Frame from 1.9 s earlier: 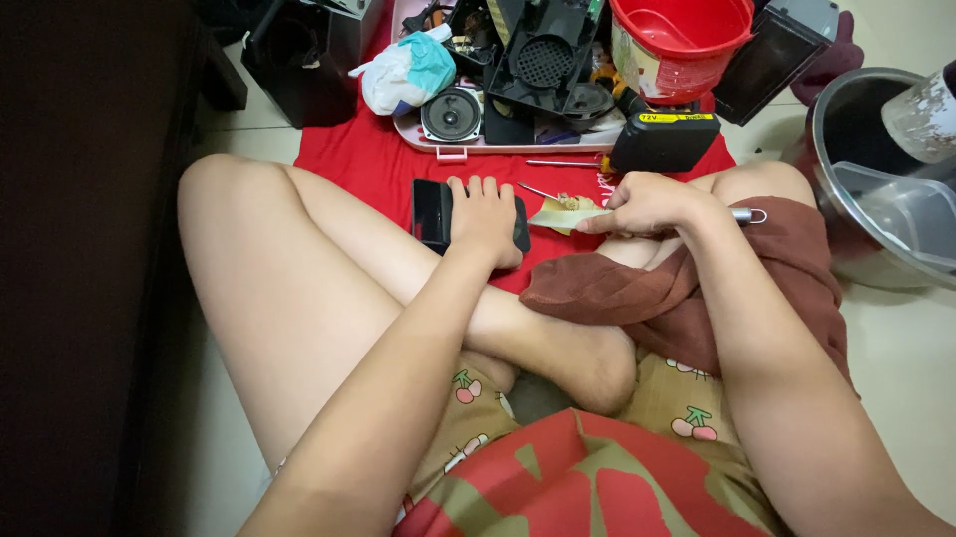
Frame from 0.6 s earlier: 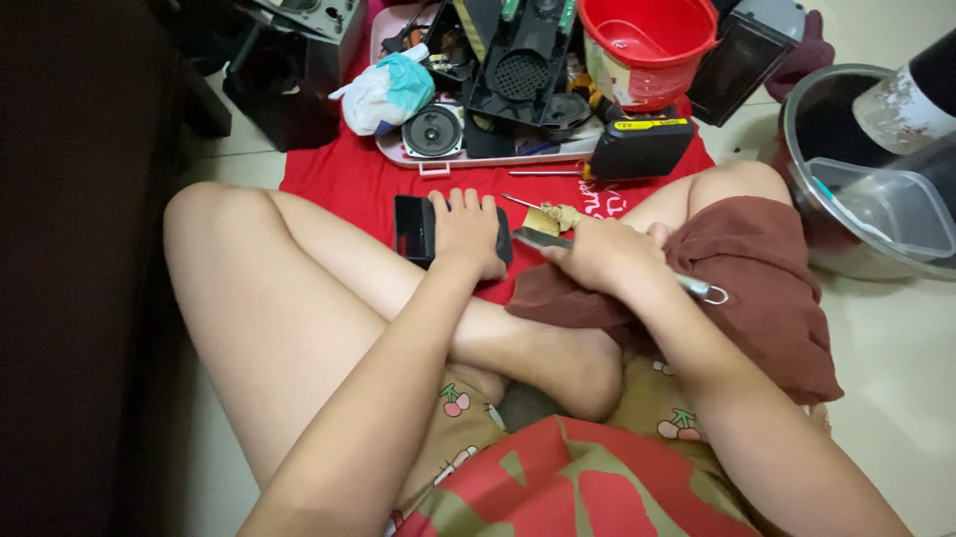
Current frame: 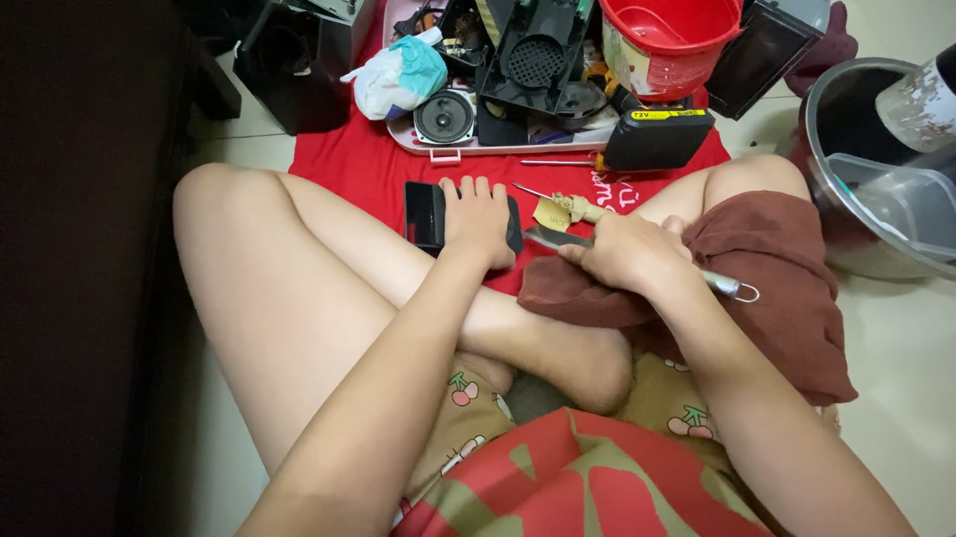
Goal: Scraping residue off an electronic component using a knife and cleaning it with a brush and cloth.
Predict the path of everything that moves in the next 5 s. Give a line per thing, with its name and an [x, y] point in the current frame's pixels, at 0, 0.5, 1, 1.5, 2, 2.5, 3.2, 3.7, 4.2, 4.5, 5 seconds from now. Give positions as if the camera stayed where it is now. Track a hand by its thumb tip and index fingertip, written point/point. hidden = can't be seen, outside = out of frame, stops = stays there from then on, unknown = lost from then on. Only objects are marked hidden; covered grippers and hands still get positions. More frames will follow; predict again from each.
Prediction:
steel knife with silver handle: [633, 261] [636, 260] [638, 254] [622, 225] [615, 187] [609, 187] [623, 240] [625, 242] [624, 243] [630, 244] [686, 210]
left hand: [511, 261]/[492, 200] [512, 262]/[492, 201] [510, 263]/[492, 200] [504, 265]/[491, 200] [498, 257]/[490, 200] stops
right hand: [560, 249]/[593, 267] [555, 250]/[594, 267] [558, 248]/[593, 248] [561, 234]/[587, 220] [561, 233]/[586, 222] [562, 235]/[585, 213] [551, 260]/[591, 232] [551, 249]/[588, 251] [561, 250]/[591, 259] [571, 247]/[601, 264] [648, 175]/[688, 221]

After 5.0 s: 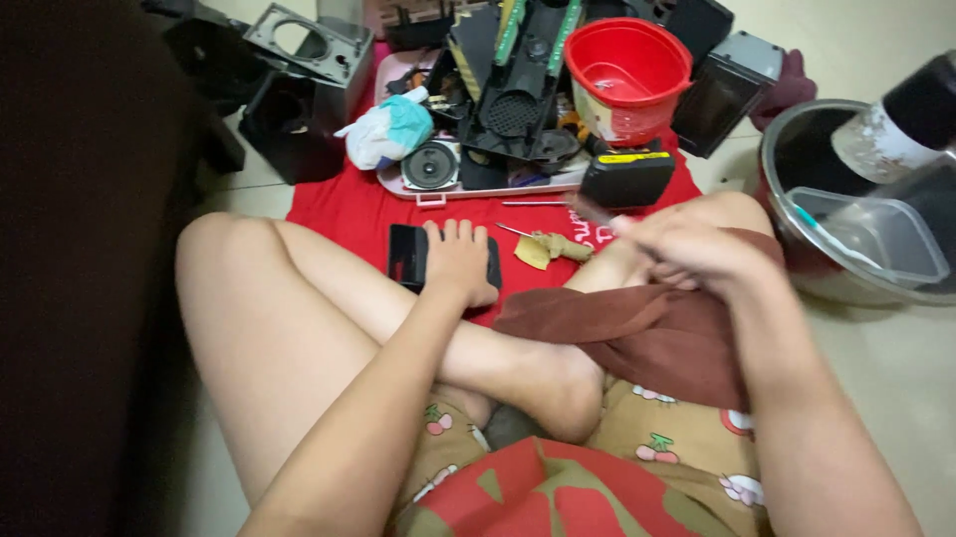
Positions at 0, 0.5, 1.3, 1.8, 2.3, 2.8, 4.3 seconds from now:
steel knife with silver handle: [654, 246] [639, 266] stops
black speaker panel with copper-colored driver: [444, 258] [460, 244] stops
left hand: [481, 290]/[475, 241] [471, 287]/[508, 243] [504, 289]/[430, 194] [493, 302]/[430, 192] [493, 294]/[430, 193] stops
right hand: [617, 215]/[657, 256] [587, 249]/[615, 283] [583, 257]/[611, 280] stops

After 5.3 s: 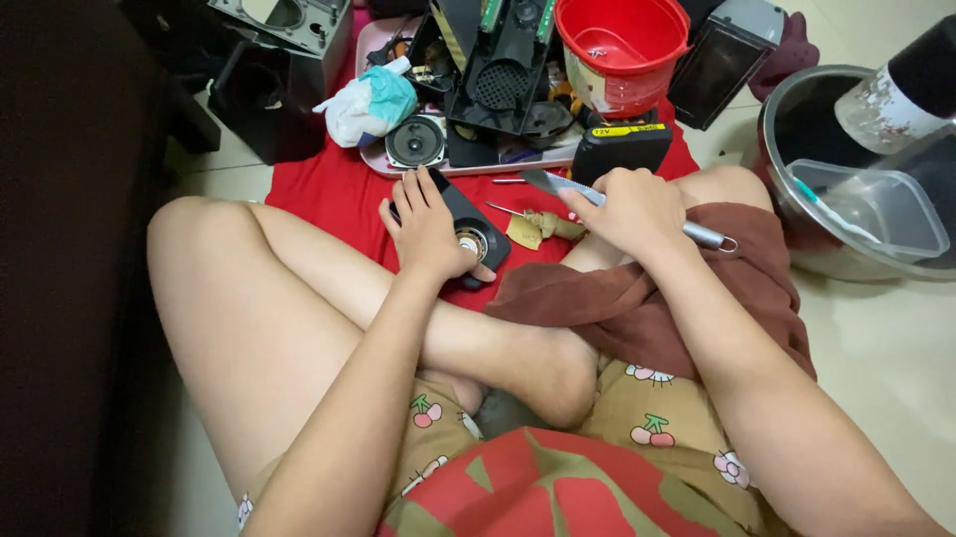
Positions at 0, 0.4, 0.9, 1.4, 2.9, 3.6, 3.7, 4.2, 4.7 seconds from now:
steel knife with silver handle: [623, 209] [612, 215] [600, 225] [592, 223] [573, 201] [561, 204] [558, 207] [563, 202] [565, 201]
left hand: [488, 276]/[420, 170] [489, 276]/[418, 169] [484, 276]/[420, 171] [482, 274]/[414, 172] [439, 224]/[406, 176] [364, 252]/[404, 183] [335, 216]/[364, 207] [238, 136]/[249, 129] [236, 149]/[246, 132]
right hand: [572, 195]/[592, 213] [562, 215]/[587, 230] [547, 228]/[576, 240] [541, 233]/[565, 231] [528, 226]/[547, 222] [514, 215]/[520, 223] [517, 219]/[523, 227] [526, 218]/[533, 219] [524, 220]/[533, 220]

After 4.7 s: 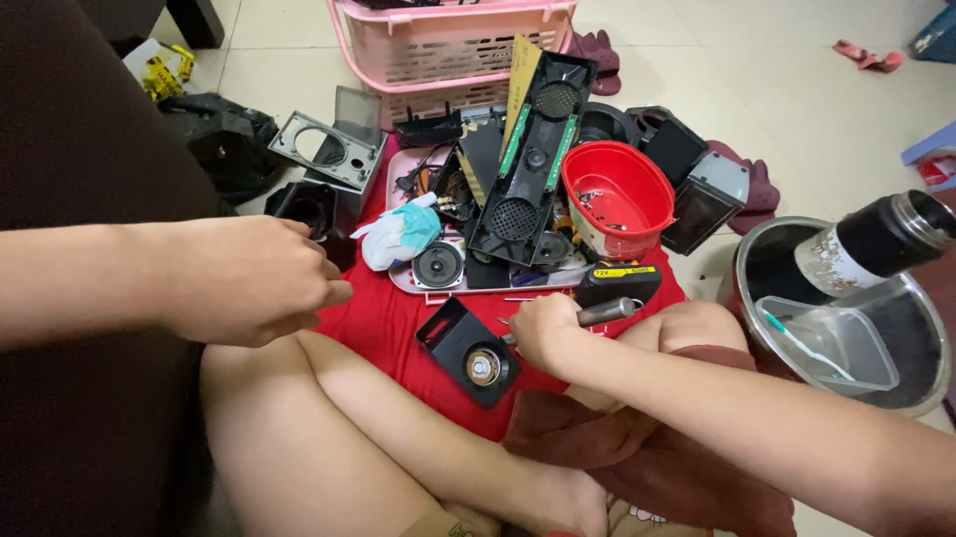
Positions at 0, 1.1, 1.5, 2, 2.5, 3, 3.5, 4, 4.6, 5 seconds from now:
steel knife with silver handle: [571, 321] [567, 324] [569, 327] [550, 314] [547, 299] [543, 313] [550, 297] [545, 304] [523, 322] [556, 302]
left hand: [298, 319]/[305, 300] [336, 360]/[332, 350] [385, 364]/[385, 344] [405, 322]/[383, 330] [441, 294]/[408, 265] [449, 289]/[433, 292] stops
right hand: [533, 337]/[541, 335] [531, 332]/[536, 330] [587, 333]/[591, 313] [560, 299]/[563, 287] [599, 218]/[593, 272] [561, 256]/[564, 315] [602, 215]/[604, 265] [597, 220]/[593, 282] [503, 276]/[519, 344] [608, 221]/[616, 272]

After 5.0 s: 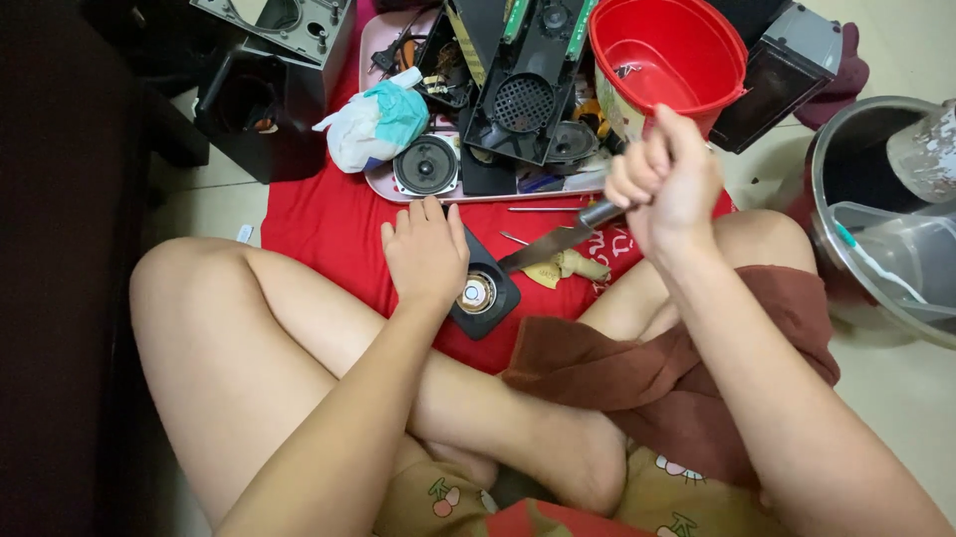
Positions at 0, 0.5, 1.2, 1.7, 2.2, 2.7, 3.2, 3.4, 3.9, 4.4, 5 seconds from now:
steel knife with silver handle: [589, 221] [569, 247] [584, 232] [782, 285] [731, 243] [750, 219] [670, 195] [656, 210] [653, 230] [718, 169] [623, 184]
black speaker panel with copper-colored driver: [466, 277] [466, 278] [468, 278] [470, 281] [475, 271] [478, 269] [429, 275] [422, 281] [472, 276] stops
left hand: [455, 205]/[435, 212] [454, 205]/[434, 212] [457, 207]/[438, 213] [457, 212]/[435, 213] [465, 232]/[425, 197] [451, 239]/[444, 220] [417, 262]/[384, 214] [409, 267]/[365, 219] [374, 242]/[339, 205] [423, 257]/[435, 244] [604, 285]/[582, 280]
right hand: [671, 102]/[676, 179] [594, 158]/[605, 253] [653, 135]/[663, 201] [922, 227]/[910, 284] [953, 198]/[858, 221] [954, 181]/[890, 176] [855, 19]/[809, 57] [863, 19]/[792, 86] [825, 99]/[792, 123] [910, 85]/[912, 127] [760, 169]/[728, 167]

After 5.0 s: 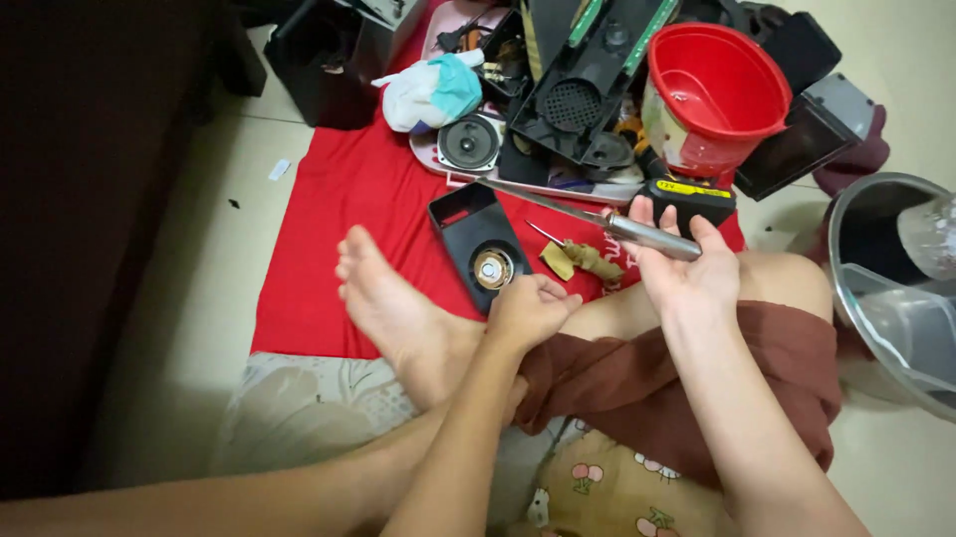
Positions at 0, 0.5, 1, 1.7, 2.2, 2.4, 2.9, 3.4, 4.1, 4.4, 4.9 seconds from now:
steel knife with silver handle: [600, 222] [622, 225] [614, 255] [663, 248] [658, 228] [619, 234] [528, 256] [533, 258] [502, 263] [476, 271] [521, 289]
left hand: [579, 306]/[563, 303] [547, 288]/[510, 314] [518, 282]/[482, 303] [521, 346]/[492, 374] [528, 344]/[500, 378] [564, 334]/[535, 348] [663, 254]/[519, 255] [644, 296]/[573, 245] [470, 231]/[481, 229] [472, 233]/[471, 235] [479, 238]/[510, 263]
right hand: [700, 223]/[678, 219] [712, 234]/[685, 220] [714, 228]/[678, 228] [838, 264]/[760, 271] [890, 279]/[754, 199] [859, 273]/[716, 216] [775, 256]/[622, 225] [771, 270]/[589, 212] [646, 246]/[607, 325] [561, 258]/[543, 288] [508, 247]/[502, 271]

